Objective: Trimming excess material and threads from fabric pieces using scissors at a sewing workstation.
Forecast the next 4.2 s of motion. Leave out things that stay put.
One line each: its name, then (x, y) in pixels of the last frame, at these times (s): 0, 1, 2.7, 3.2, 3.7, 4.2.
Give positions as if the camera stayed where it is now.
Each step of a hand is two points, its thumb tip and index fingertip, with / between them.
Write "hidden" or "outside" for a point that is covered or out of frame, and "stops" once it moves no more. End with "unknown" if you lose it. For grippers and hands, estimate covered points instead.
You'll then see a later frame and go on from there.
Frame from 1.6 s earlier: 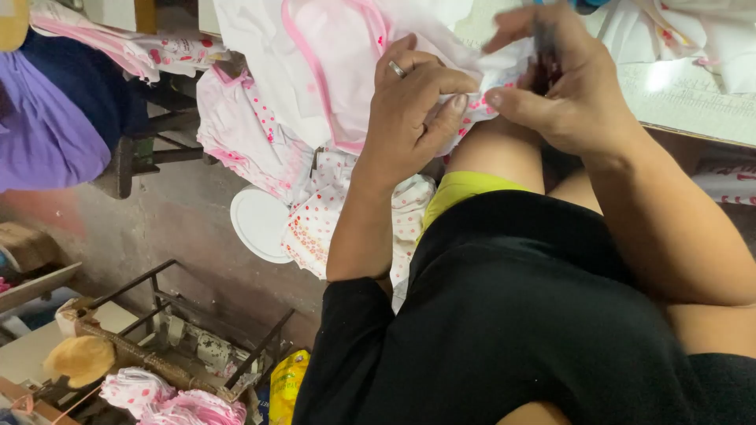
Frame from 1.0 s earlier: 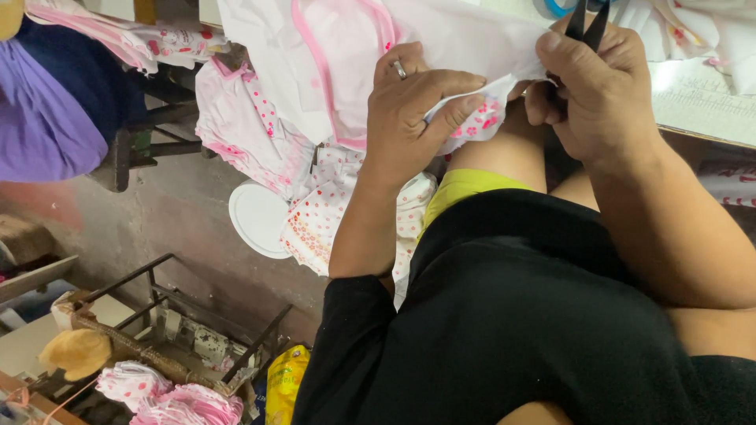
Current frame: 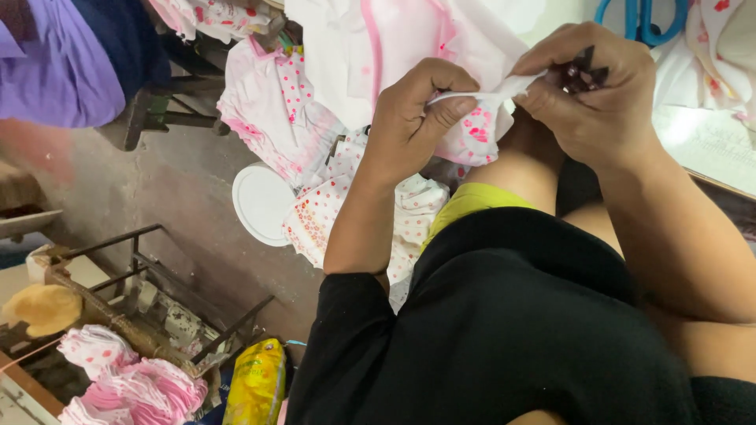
white baby garment with pink trim and dots: (408, 59) (228, 159) (266, 107) stops
small black thread snips: (579, 73) (620, 71) outside outside hidden hidden
blue-handled scissors: (640, 12) (640, 12) (640, 12) (640, 12) outside (594, 18)
left hand: (469, 100)/(469, 92) (146, 123)/(137, 115) (307, 163)/(303, 156) (367, 97)/(370, 84) (604, 53)/(601, 45) (479, 28)/(488, 16)
right hand: (511, 79)/(522, 68) (594, 64)/(594, 56) outside outside outside (560, 74)/(588, 49)

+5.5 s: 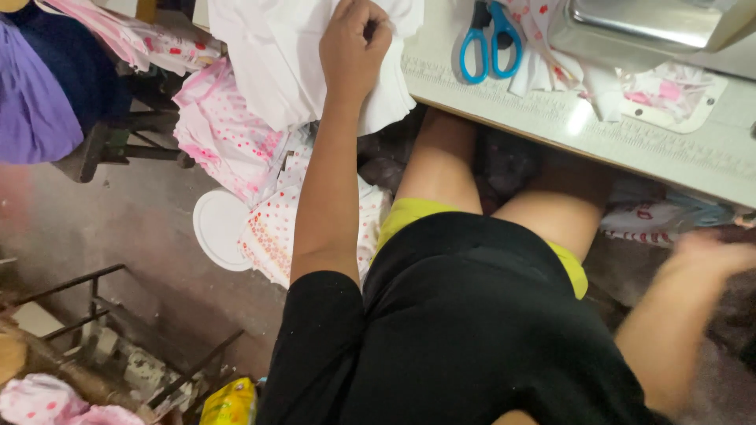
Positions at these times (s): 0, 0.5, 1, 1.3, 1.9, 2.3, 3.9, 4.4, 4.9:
blue-handled scissors: (488, 24) (487, 42) (486, 58) (469, 107) (398, 92) (393, 40) hidden (494, 11) (463, 114)
stack of white fabric pieces: (301, 47) (301, 47) (301, 47) (302, 57) (298, 55) (300, 40) (299, 44) (332, 43) (308, 49)

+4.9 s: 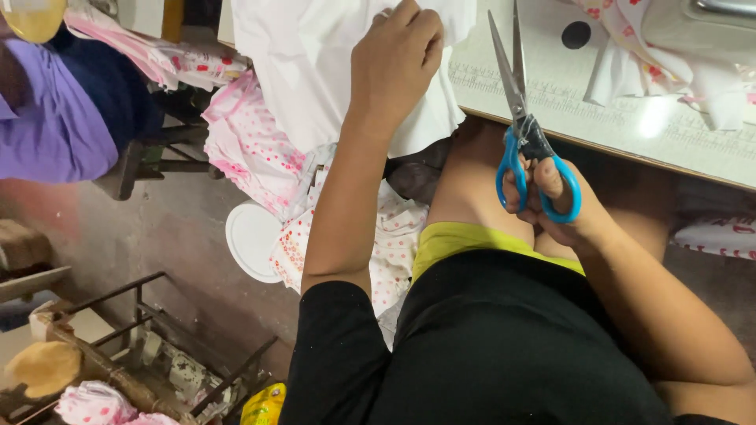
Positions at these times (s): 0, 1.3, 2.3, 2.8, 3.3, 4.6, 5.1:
blue-handled scissors: (526, 130) (467, 65) outside outside (507, 55) hidden outside
stack of white fabric pieces: (337, 59) (330, 52) (334, 43) (335, 48) (341, 44) (343, 45) (345, 50)
left hand: (432, 38)/(429, 42) (443, 28)/(432, 10) outside/(422, 19) (415, 14)/(422, 19) (423, 17)/(429, 15) (425, 22)/(431, 27) outside
right hand: (545, 165)/(517, 181) (504, 84)/(439, 130) outside/(446, 28) outside (572, 62)/(497, 126) unknown

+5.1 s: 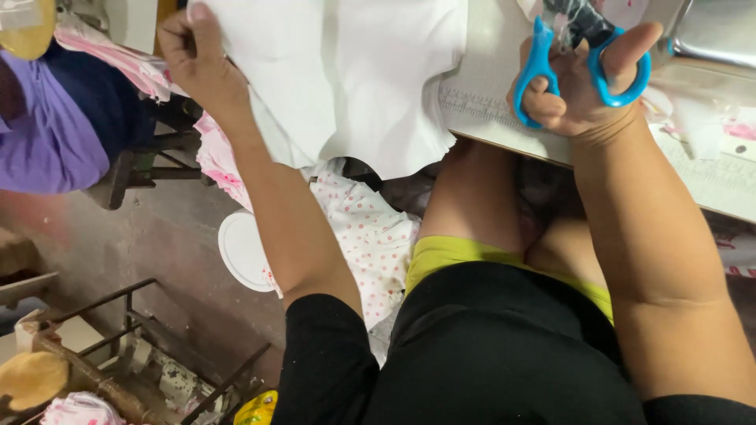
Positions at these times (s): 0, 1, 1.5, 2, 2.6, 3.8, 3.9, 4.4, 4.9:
blue-handled scissors: (573, 24) (504, 57) (557, 9) (532, 29) (518, 42) (480, 162) (466, 153) (464, 147) (463, 88)
stack of white fabric pieces: (337, 71) (336, 62) (328, 72) (352, 76) (356, 82) (324, 102) (323, 99) (327, 98) (324, 91)
left hand: (220, 14)/(218, 20) outside/(459, 2) (415, 58)/(392, 13) (243, 36)/(228, 11) (290, 29)/(276, 11) (410, 76)/(414, 79) (404, 73)/(413, 80) (410, 72)/(414, 82) (411, 52)/(444, 41)
right hand: (655, 37)/(553, 71) (584, 62)/(513, 126) (641, 26)/(515, 40) (613, 46)/(494, 75) (592, 46)/(499, 84) (525, 193)/(470, 210) (510, 181)/(457, 200) (495, 171)/(455, 209) (500, 96)/(447, 134)

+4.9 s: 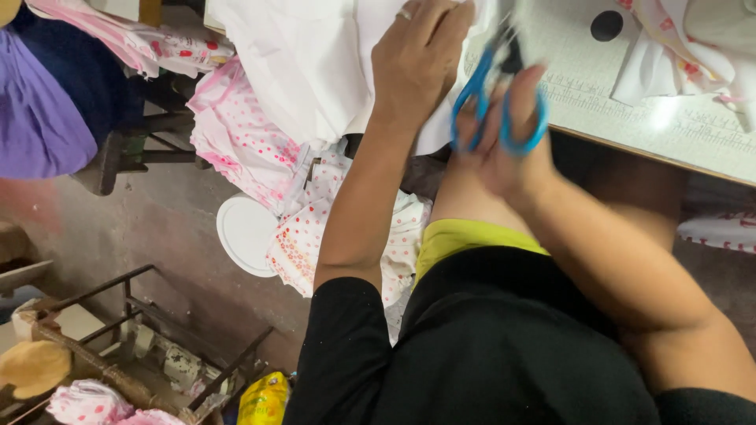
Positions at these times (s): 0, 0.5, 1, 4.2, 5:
blue-handled scissors: (504, 53) (536, 59) (526, 130) outside outside
stack of white fabric pieces: (337, 59) (338, 53) (340, 58) (336, 40) (336, 39)
left hand: (437, 12)/outside (440, 14)/(447, 17) (438, 22)/(436, 28) outside outside/(434, 7)
right hand: (554, 61)/(479, 108) (607, 76)/(514, 129) (614, 157)/(516, 199) outside outside/(584, 25)

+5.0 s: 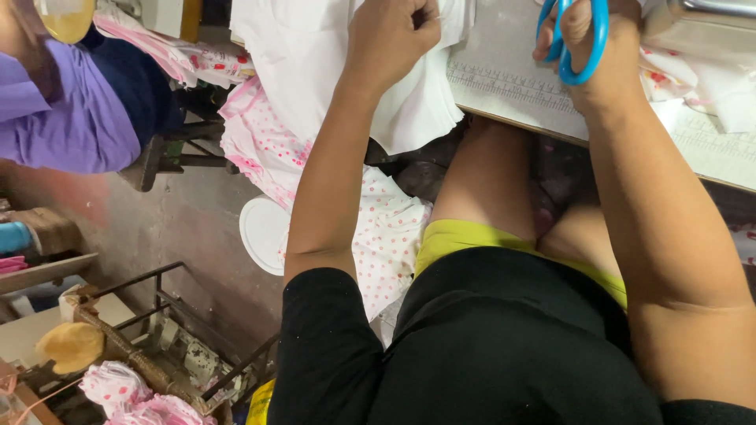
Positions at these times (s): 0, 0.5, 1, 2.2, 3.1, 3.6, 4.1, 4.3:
blue-handled scissors: (573, 14) (584, 19) (591, 6) (509, 174) (495, 145) (488, 136) (466, 71) (457, 69)
stack of white fabric pieces: (337, 59) (336, 67) (368, 61) (321, 67) (338, 77) (339, 77) (338, 70) (335, 66)
left hand: (424, 25)/(420, 33) (429, 32)/(424, 31) outside (398, 60)/(392, 74) (425, 55)/(422, 53) (427, 41)/(411, 53) (428, 51)/(420, 53) (444, 39)/outside
right hand: outside/(550, 46) (619, 5)/(553, 25) outside/(558, 16) (561, 213)/(507, 216) (524, 180)/(492, 187) (523, 165)/(486, 182) (507, 87)/(452, 126) (501, 85)/(434, 123)

